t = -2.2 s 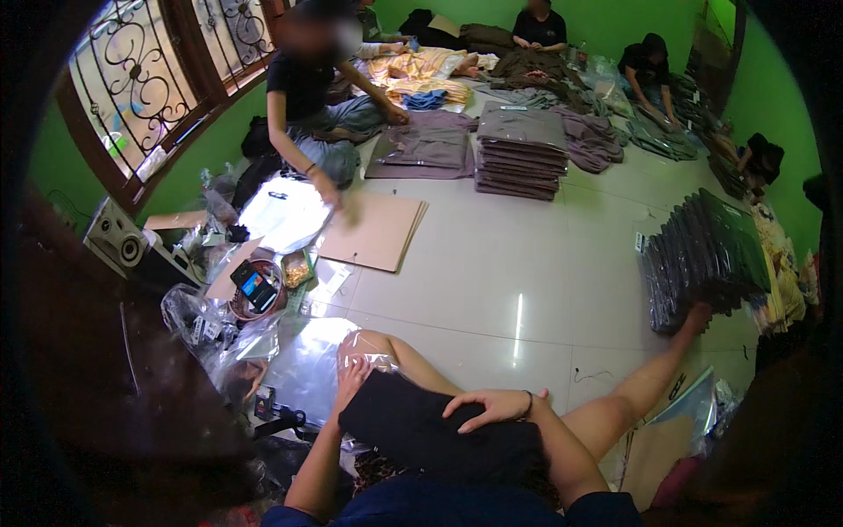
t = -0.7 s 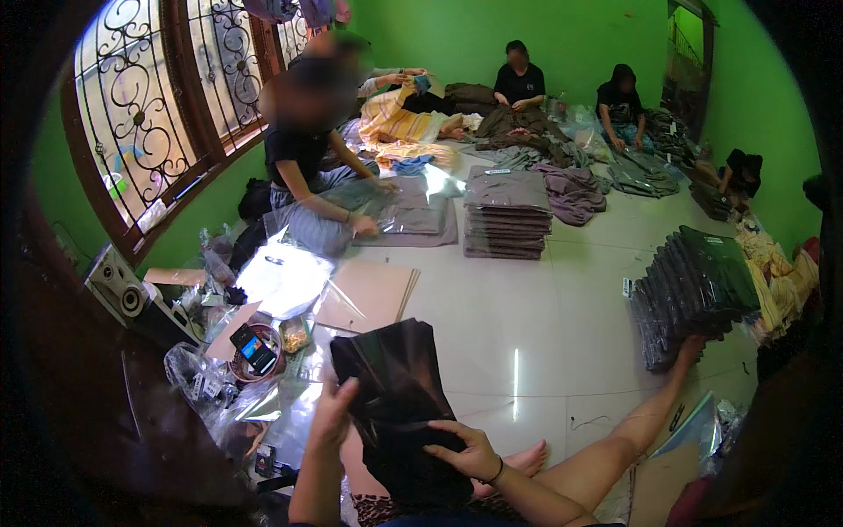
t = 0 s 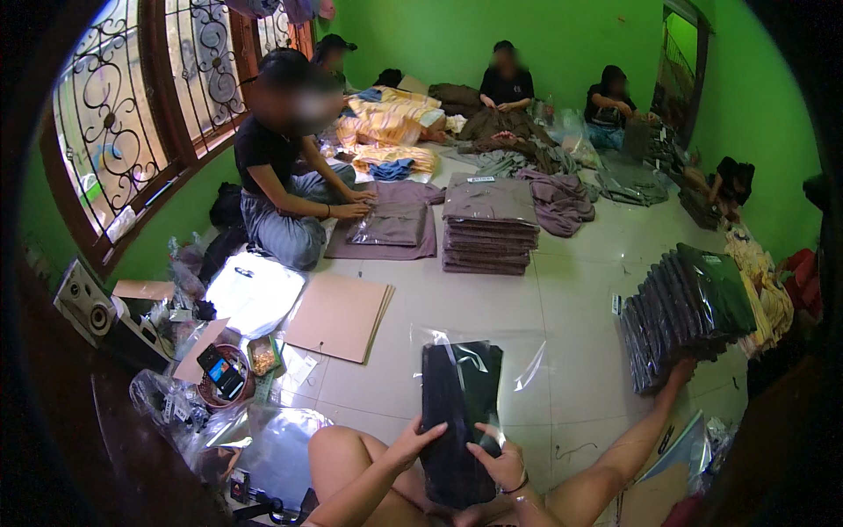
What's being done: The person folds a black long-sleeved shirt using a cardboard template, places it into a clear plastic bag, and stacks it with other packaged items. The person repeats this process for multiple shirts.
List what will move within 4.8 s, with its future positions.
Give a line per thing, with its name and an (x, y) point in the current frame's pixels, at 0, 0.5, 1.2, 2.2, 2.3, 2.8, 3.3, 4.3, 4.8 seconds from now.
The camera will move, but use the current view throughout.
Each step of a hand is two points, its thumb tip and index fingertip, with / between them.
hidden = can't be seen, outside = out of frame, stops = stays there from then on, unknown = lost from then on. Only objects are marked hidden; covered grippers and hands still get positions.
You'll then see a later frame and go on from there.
folded black shirt: (460, 419) (481, 401) (489, 399) (473, 403) (474, 405) (472, 408) (475, 404) (503, 354) (491, 363)
clear plastic bag: (472, 393) (485, 391) (481, 390) (472, 395) (472, 397) (472, 403) (475, 401) (505, 356) (491, 369)
left hand: (443, 423)/(441, 412) (437, 407)/(454, 419) (457, 423)/(454, 427) (433, 422)/(421, 420) (433, 420)/(424, 416) (430, 431)/(412, 421) (414, 451)/(404, 448) (388, 328)/(393, 313) (444, 425)/(446, 405)
right hand: (470, 447)/(477, 428) (482, 421)/(483, 403) (474, 425)/(487, 413) (523, 432)/(530, 425) (529, 430)/(535, 431) (519, 448)/(516, 453) (516, 463)/(516, 459) (620, 377)/(622, 366) (515, 437)/(526, 421)

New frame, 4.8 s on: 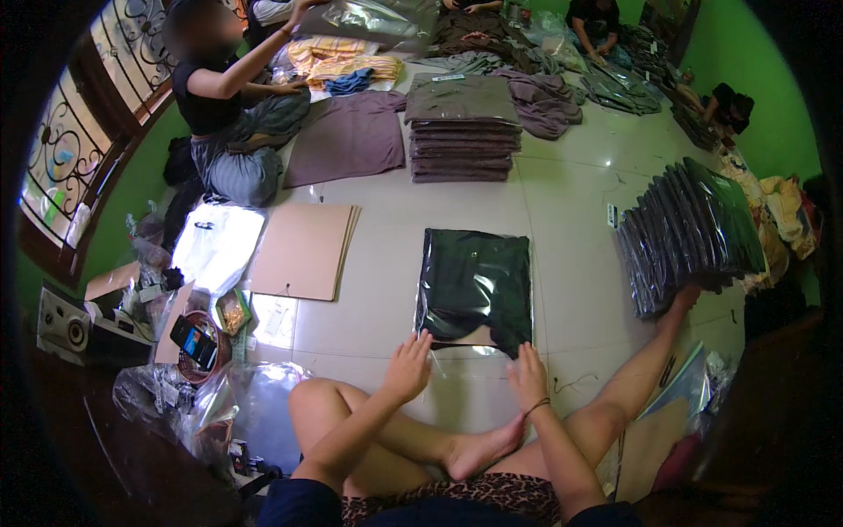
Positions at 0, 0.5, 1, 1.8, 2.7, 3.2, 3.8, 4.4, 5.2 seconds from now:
folded black shirt: (476, 286) (473, 278) (473, 278) (473, 278) (473, 278) (471, 277) (470, 304) (466, 330) (455, 350)
clear plastic bag: (476, 292) (476, 287) (474, 286) (476, 289) (470, 283) (470, 280) (470, 307) (466, 331) (455, 350)
left hand: (429, 362)/(428, 338) (423, 346)/(413, 330) (422, 354)/(421, 357) (415, 354)/(413, 356) (404, 352)/(402, 345) (403, 322)/(398, 321) (408, 334)/(403, 336) (405, 352)/(399, 363) (456, 340)/(451, 320)
right hand: (509, 370)/(519, 351) (504, 353)/(507, 353) (423, 366)/(423, 360) (655, 395)/(657, 395) (521, 359)/(515, 351) (525, 328)/(527, 331) (524, 340)/(526, 345) (520, 358)/(522, 374) (482, 344)/(487, 330)

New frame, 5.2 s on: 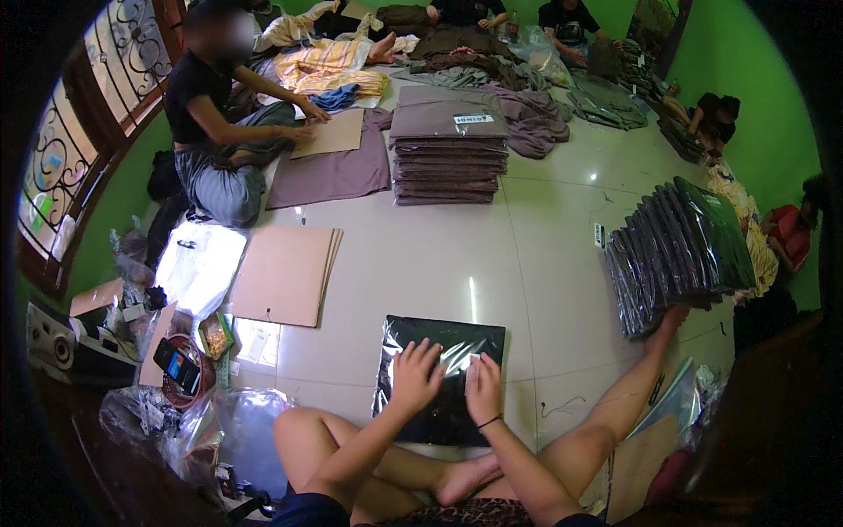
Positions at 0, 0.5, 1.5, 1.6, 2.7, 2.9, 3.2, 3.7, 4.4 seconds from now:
folded black shirt: (440, 378) (440, 375) (504, 425) (512, 416) (763, 201) (723, 234) (717, 233) (722, 234) (724, 236)
clear plastic bag: (440, 378) (441, 374) (505, 428) (514, 419) (765, 202) (724, 234) (718, 233) (723, 235) (724, 236)
left hand: (441, 368)/(436, 348) (448, 390)/(449, 364) (476, 455)/(474, 435) (482, 478)/(486, 459) (337, 431)/(333, 419) (335, 431)/(332, 420) (337, 432)/(332, 423) (335, 430)/(330, 420) (328, 432)/(319, 424)
right hand: (468, 372)/(473, 358) (448, 388)/(452, 364) (503, 434)/(518, 407) (506, 434)/(514, 408) (773, 263)/(760, 261) (733, 252)/(725, 264) (729, 261)/(736, 276) (722, 279)/(730, 297) (561, 523)/(574, 524)

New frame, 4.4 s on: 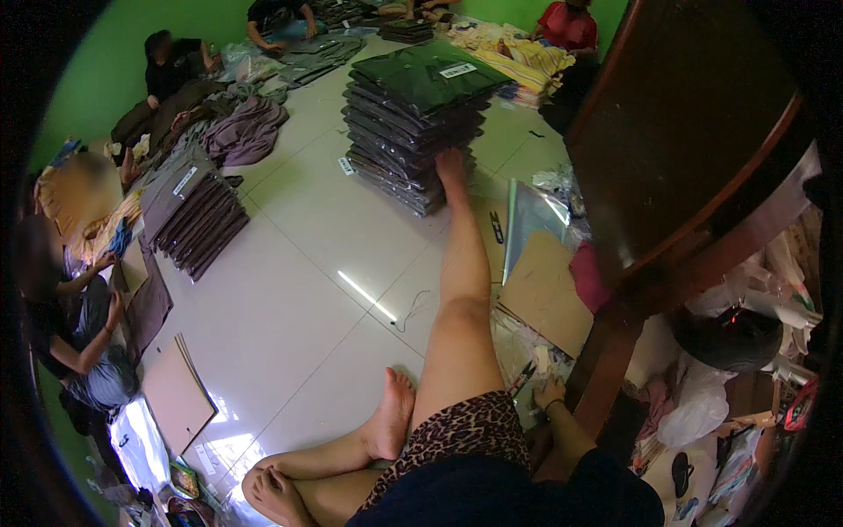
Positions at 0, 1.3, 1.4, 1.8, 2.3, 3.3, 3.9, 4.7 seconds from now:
bundle of black long-sleeved shirts: hidden hidden hidden hidden hidden (313, 303) (221, 341) (248, 339)
left hand: (273, 473)/(267, 473) (284, 471)/(279, 469) (285, 471)/(280, 469) (284, 473)/(279, 472) (248, 453)/(250, 452) (275, 440)/(273, 439) (230, 398)/(215, 405) (233, 388)/(235, 399)
right hand: (536, 388)/(551, 378) (444, 154)/(450, 147) (446, 151)/(452, 147) (440, 157)/(451, 145) (442, 168)/(453, 153) (375, 372)/(351, 324) (307, 359)/(304, 338) (294, 307)/(310, 306)

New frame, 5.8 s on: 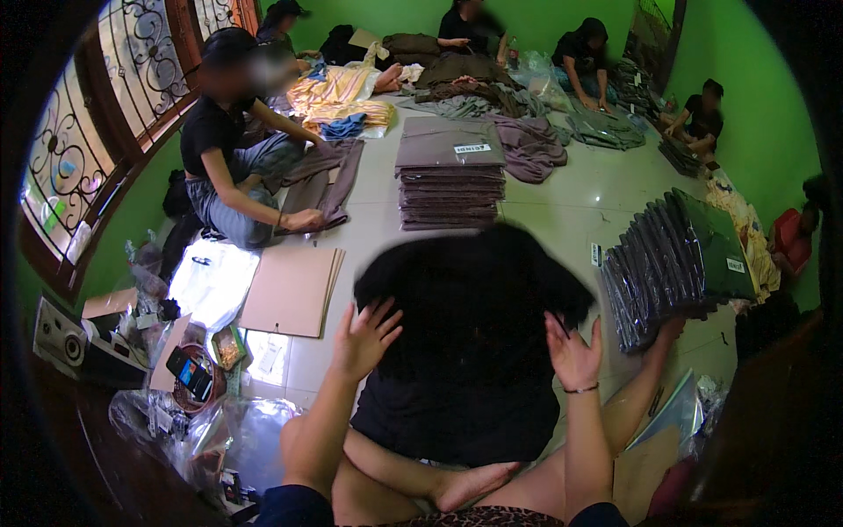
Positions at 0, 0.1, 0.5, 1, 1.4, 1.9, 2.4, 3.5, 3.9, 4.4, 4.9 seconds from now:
bundle of black long-sleeved shirts: (464, 345) (466, 341) (463, 346) (465, 353) (465, 355) (466, 358) (459, 354) (459, 342) (479, 369) (474, 359) (421, 340)
left hand: (362, 314)/(389, 312) (411, 328)/(416, 316) (436, 375)/(418, 360) (422, 360)/(409, 360) (456, 434)/(464, 380) (378, 383)/(371, 357) (360, 385)/(327, 405) (340, 328)/(353, 323) (226, 298)/(270, 261) (233, 228)/(281, 203) (475, 372)/(456, 247)
right hand: (587, 329)/(558, 323) (551, 332)/(537, 324) (469, 434)/(472, 376) (528, 417)/(528, 393) (561, 424)/(581, 402) (561, 437)/(562, 420) (530, 412)/(556, 424) (601, 321)/(585, 316) (726, 331)/(708, 309) (694, 364)/(677, 340) (562, 379)/(538, 359)

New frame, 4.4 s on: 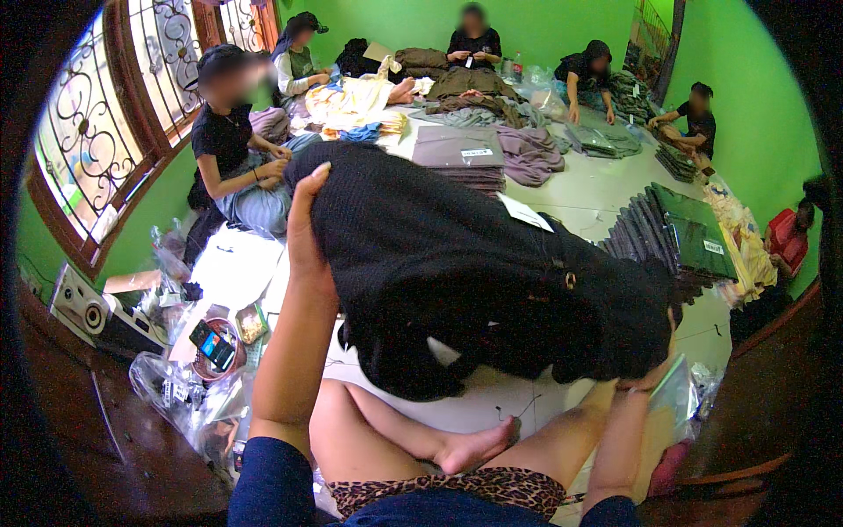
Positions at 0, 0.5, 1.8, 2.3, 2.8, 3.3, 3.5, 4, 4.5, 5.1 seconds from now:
bundle of black long-sleeved shirts: (474, 277) (437, 266) (521, 379) (464, 305) (465, 307) (468, 309) (470, 310) (473, 313) (472, 315) (476, 310)
left hand: (324, 171)/(351, 164) (467, 186)/(459, 167) (355, 357)/(382, 335) (391, 368)/(418, 368) (420, 374)/(407, 386) (409, 408)/(413, 401) (415, 426)/(417, 412) (447, 379)/(436, 355) (355, 353)/(345, 354) (430, 372)/(439, 352)
right hand: (665, 313)/(647, 293) (550, 328)/(530, 314) (735, 311)/(729, 286) (464, 250)/(477, 240) (452, 406)/(461, 400) (448, 397)/(449, 395) (446, 412)/(458, 396) (424, 453)/(417, 436) (436, 460)/(414, 446) (543, 371)/(539, 355)

